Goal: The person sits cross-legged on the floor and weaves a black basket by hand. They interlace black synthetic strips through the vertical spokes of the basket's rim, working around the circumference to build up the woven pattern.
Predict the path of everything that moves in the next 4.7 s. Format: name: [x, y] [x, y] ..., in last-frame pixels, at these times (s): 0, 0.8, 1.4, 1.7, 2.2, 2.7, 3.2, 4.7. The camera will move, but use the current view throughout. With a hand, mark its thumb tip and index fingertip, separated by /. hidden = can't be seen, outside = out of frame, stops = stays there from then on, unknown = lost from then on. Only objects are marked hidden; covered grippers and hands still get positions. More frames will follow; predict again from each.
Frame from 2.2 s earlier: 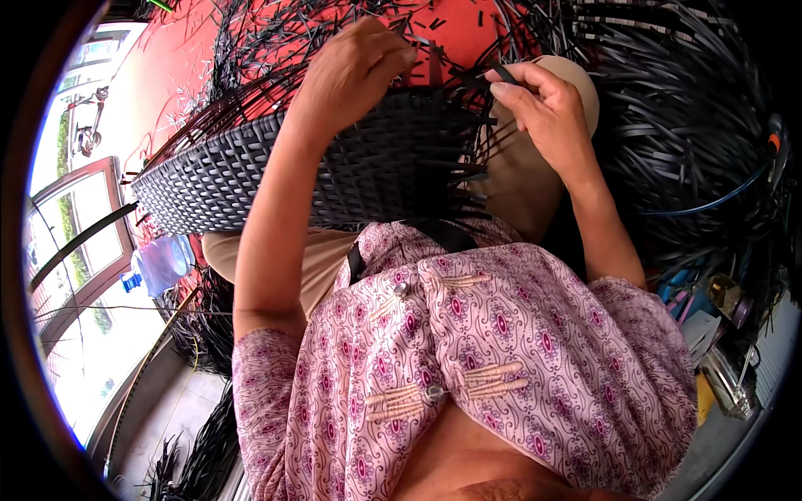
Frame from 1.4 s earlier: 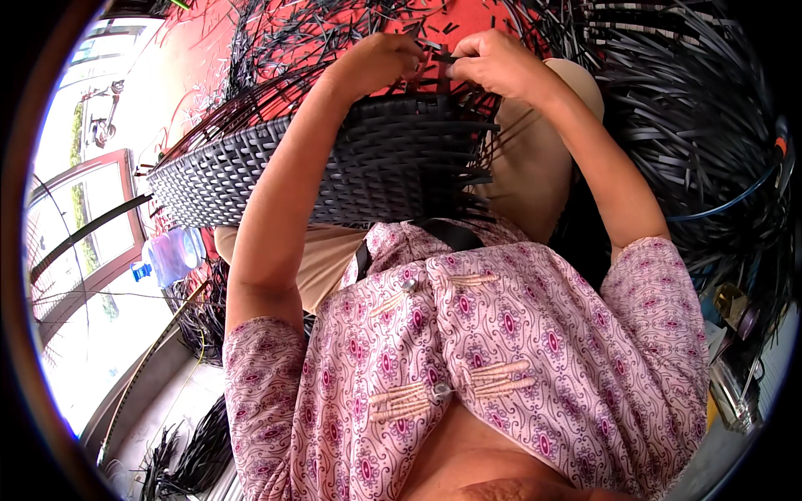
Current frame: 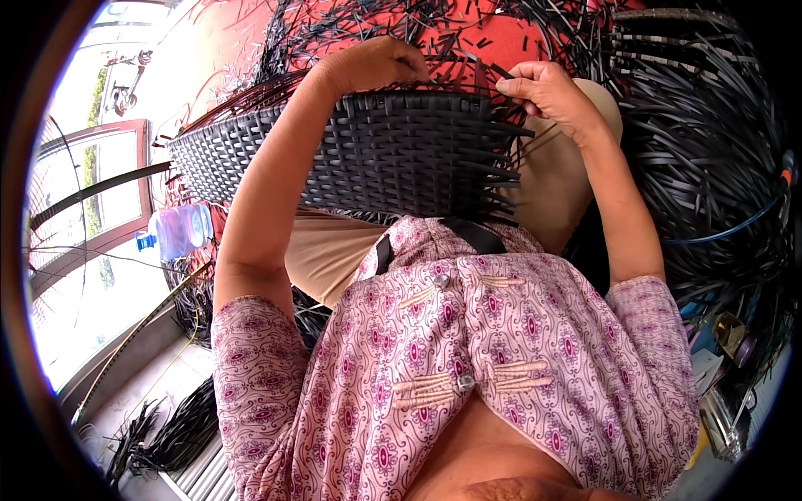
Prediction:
black woven basket: [373, 148] [364, 147] [362, 145] [360, 145] [355, 147] [353, 148] [353, 146] [343, 142]
black synthetic strip: [503, 73] [506, 74] [519, 73] [500, 75] [517, 84] [500, 78] [503, 80] [510, 86]
black synthetic strip: [436, 85] [406, 86] [376, 87] [373, 83] [347, 88] [336, 85] [335, 84] [302, 90]
left hand: [413, 77]/[423, 77] [386, 83]/[392, 83] [356, 84]/[363, 85] [349, 79]/[361, 82] [327, 89]/[335, 87] [311, 89]/[328, 87] [311, 89]/[327, 84] [286, 93]/[298, 90]
right hand: [498, 86]/[506, 95] [502, 82]/[508, 91] [516, 81]/[522, 93] [496, 83]/[505, 93] [518, 84]/[527, 97] [497, 87]/[504, 98] [499, 89]/[504, 97] [508, 92]/[503, 96]

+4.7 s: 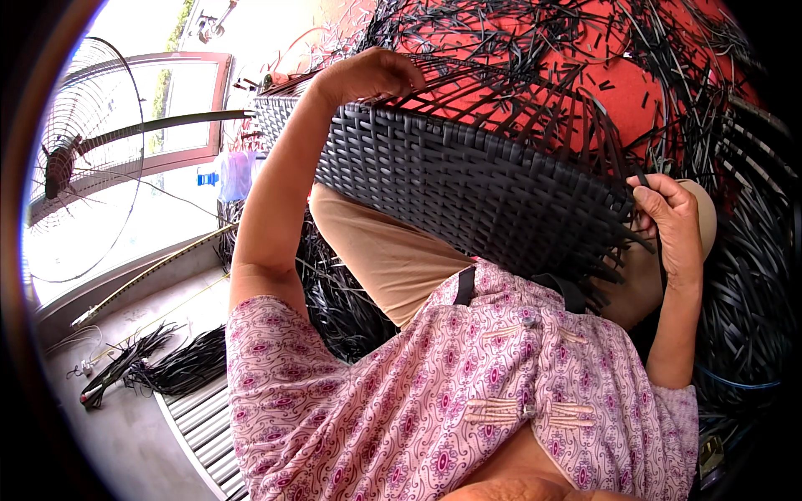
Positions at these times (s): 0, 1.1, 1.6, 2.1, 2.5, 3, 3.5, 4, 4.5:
black woven basket: [457, 169] [450, 165] [446, 161] [449, 164] [446, 172] [435, 184] [443, 176] stops
black synthetic strip: [642, 179] [648, 177] [651, 186] [646, 207] [642, 221] [640, 219] [654, 174] [696, 195] [685, 194]
black synthetic strip: [424, 95] [392, 90] [353, 64] [343, 71] [332, 80] [328, 109] [345, 122] [369, 134] [369, 125]
left hand: [405, 93]/[418, 93] [378, 89]/[391, 88] [339, 69]/[347, 64] [328, 80]/[333, 73] [321, 87]/[325, 80] [320, 115]/[322, 106] [334, 121]/[338, 115] [367, 127]/[371, 128] [352, 126]/[370, 117]
right hand: [638, 187]/[631, 184] [642, 185]/[636, 185] [643, 179]/[636, 189] [629, 153]/[618, 170] [625, 151]/[613, 165] [622, 167]/[619, 179] [644, 177]/[656, 195] [684, 192]/[688, 207] [674, 192]/[679, 208]

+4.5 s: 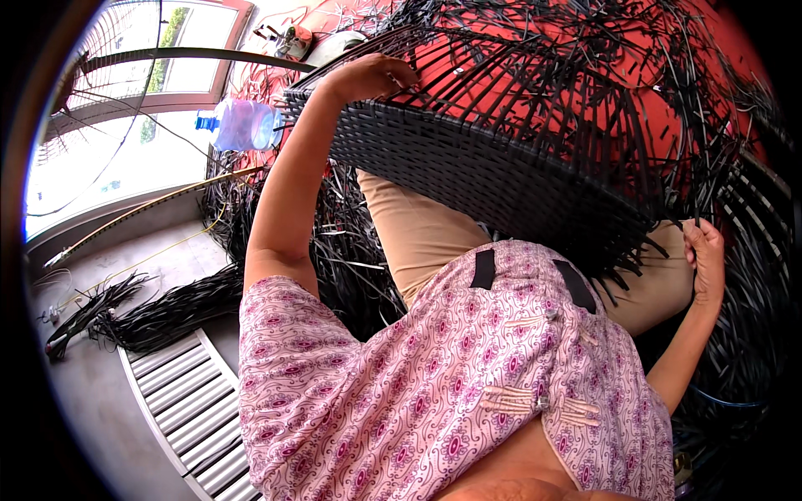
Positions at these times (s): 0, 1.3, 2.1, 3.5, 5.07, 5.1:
black synthetic strip: [697, 223] [673, 198] [675, 205] [679, 205] [681, 224] [682, 224]
black synthetic strip: [414, 90] [384, 88] [368, 84] [349, 78] [334, 78] [336, 77]
left hand: [396, 87]/[415, 82] [370, 84]/[385, 76] [360, 76]/[366, 76] [349, 75]/[337, 76] [334, 79]/[324, 77] [334, 78]/[325, 75]
right hand: [688, 219]/[689, 234] [663, 197]/[662, 207] [666, 203]/[666, 216] [669, 205]/[669, 216] [675, 225]/[675, 237] [675, 224]/[675, 237]

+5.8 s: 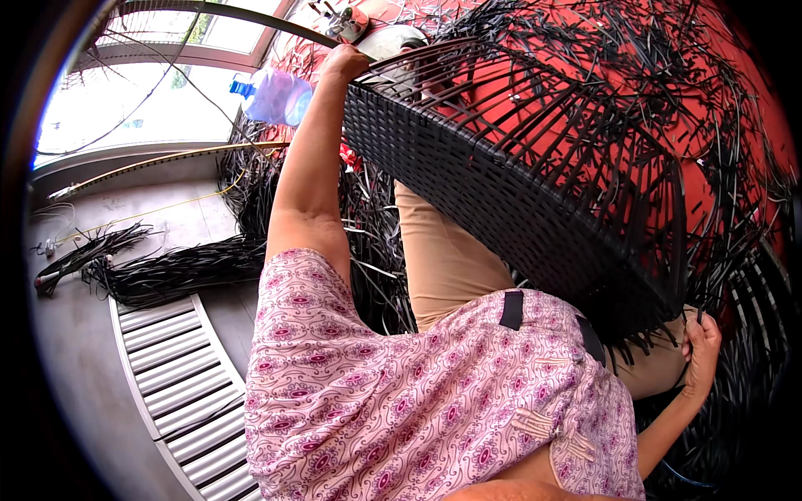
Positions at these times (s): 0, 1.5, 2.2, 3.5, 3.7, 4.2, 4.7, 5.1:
black woven basket: [511, 185] [515, 190] [515, 191] [519, 194] [523, 194] [513, 184] [515, 197] [532, 200]
black synthetic strip: [371, 64] [373, 84] [361, 70] [371, 69] [377, 61] [338, 65] hidden hidden
left hand: [360, 62]/[358, 62] [362, 62]/[361, 66] [354, 60]/[352, 63] [359, 59]/[356, 59] [378, 58]/[365, 59] [338, 59]/[337, 62] [299, 88]/[298, 91] [480, 108]/[480, 89]
right hand: [692, 317]/[688, 322] [689, 309]/[690, 322] [691, 310]/[690, 320] [687, 310]/[685, 315] [691, 313]/[688, 318] [696, 308]/[695, 306] [680, 321]/[682, 311] [683, 308]/[683, 301]

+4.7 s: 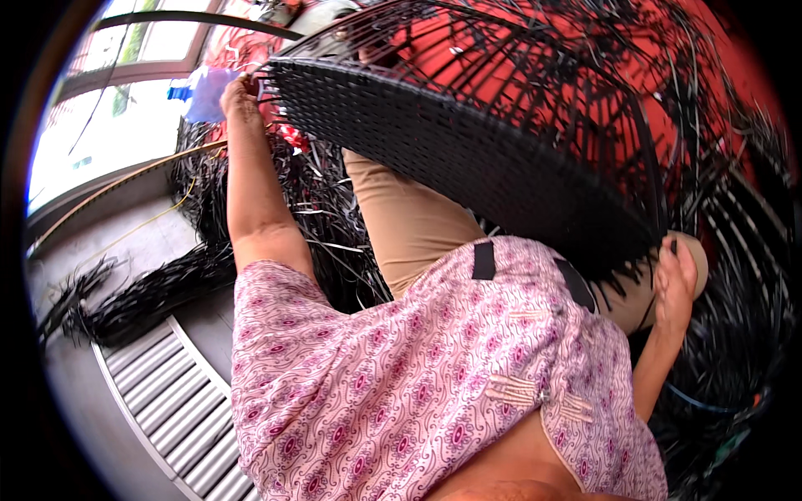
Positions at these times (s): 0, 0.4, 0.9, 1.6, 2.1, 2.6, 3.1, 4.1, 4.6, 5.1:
black woven basket: [474, 140] [493, 142] [500, 150] [522, 167] [531, 174] [535, 176] [543, 178] [544, 178] [554, 178] [551, 173]
black synthetic strip: [673, 248] [676, 236] [675, 235] [673, 234] [669, 234] [669, 233] [661, 237] [658, 241] [658, 242] [648, 250]
left hand: [241, 71]/[241, 75] [427, 54]/[425, 36] [458, 115]/[450, 85] [537, 151]/[537, 118] [568, 169]/[582, 136] [581, 174]/[605, 151] [579, 186]/[601, 170] [603, 200]/[629, 176] [616, 211]/[648, 202] [620, 209]/[648, 208]
right hand: [665, 251]/[665, 242] [666, 238]/[665, 231] [667, 238]/[664, 230] [664, 238]/[660, 226] [659, 237]/[656, 225] [658, 238]/[656, 225] [651, 240]/[653, 227] [648, 243]/[657, 233] [647, 244]/[654, 233] [637, 250]/[649, 244]

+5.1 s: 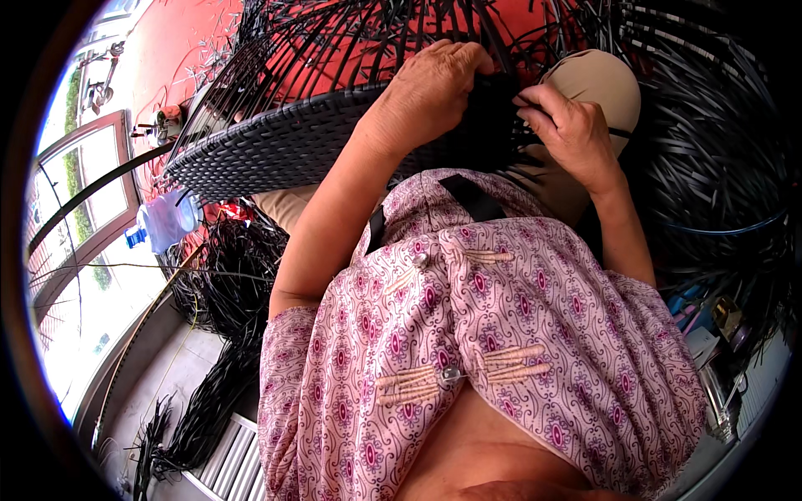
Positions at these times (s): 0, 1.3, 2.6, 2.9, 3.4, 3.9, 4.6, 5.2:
black woven basket: [363, 113] [344, 126] [325, 133] [316, 136] stops
black synthetic strip: [531, 103] [541, 105] [439, 75] [433, 81] [429, 79] [433, 76] [424, 49] [412, 52]
left hand: [464, 88]/[486, 64] [433, 103]/[400, 70] [384, 87]/[378, 65] [386, 86]/[386, 64] [383, 81]/[386, 66] [390, 78]/[395, 64] [391, 72]/[390, 58] [391, 81]/[394, 59]
right hand: [520, 112]/[526, 97] [529, 111]/[535, 97] [436, 85]/[434, 69] [437, 81]/[431, 71] [426, 74]/[425, 69] [431, 73]/[429, 67] [425, 80]/[433, 68] [424, 92]/[433, 75]

